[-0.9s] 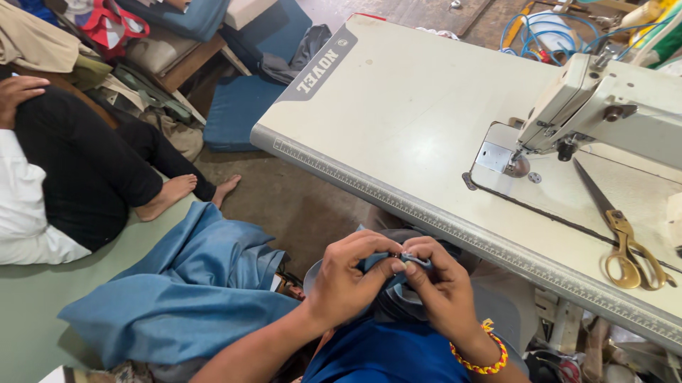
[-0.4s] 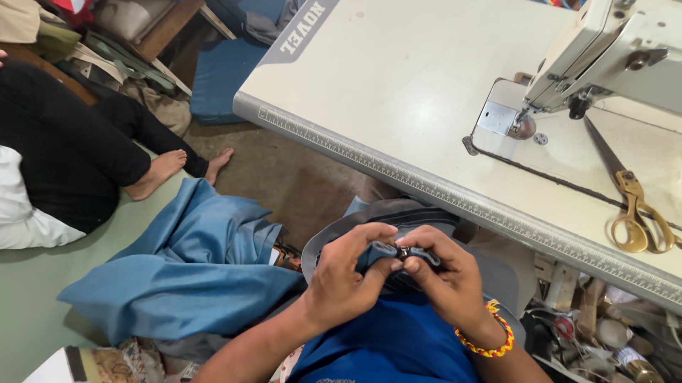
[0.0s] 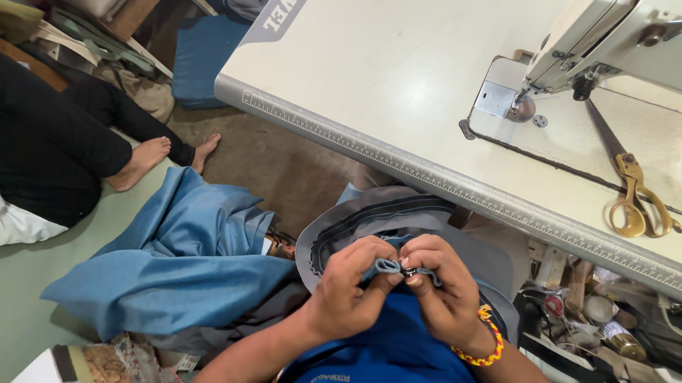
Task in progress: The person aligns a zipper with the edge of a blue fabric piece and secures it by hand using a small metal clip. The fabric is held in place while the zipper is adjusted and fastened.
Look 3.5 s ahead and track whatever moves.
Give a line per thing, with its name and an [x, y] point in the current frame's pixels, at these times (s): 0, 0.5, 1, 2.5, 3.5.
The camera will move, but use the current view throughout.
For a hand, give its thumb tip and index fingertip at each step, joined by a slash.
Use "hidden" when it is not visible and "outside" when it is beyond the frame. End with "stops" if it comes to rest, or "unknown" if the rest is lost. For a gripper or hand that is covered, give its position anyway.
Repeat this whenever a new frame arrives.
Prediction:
small metal clip: [409, 272] [412, 284] [409, 289] [408, 282] [401, 260]
left hand: [398, 277]/[395, 263] [401, 282]/[397, 273] [401, 286]/[394, 276] [405, 277]/[401, 268] [389, 251]/[389, 252]
right hand: [406, 276]/[407, 266] [405, 283]/[405, 277] [403, 290]/[406, 278] [431, 264]/[419, 260] [414, 259]/[412, 245]

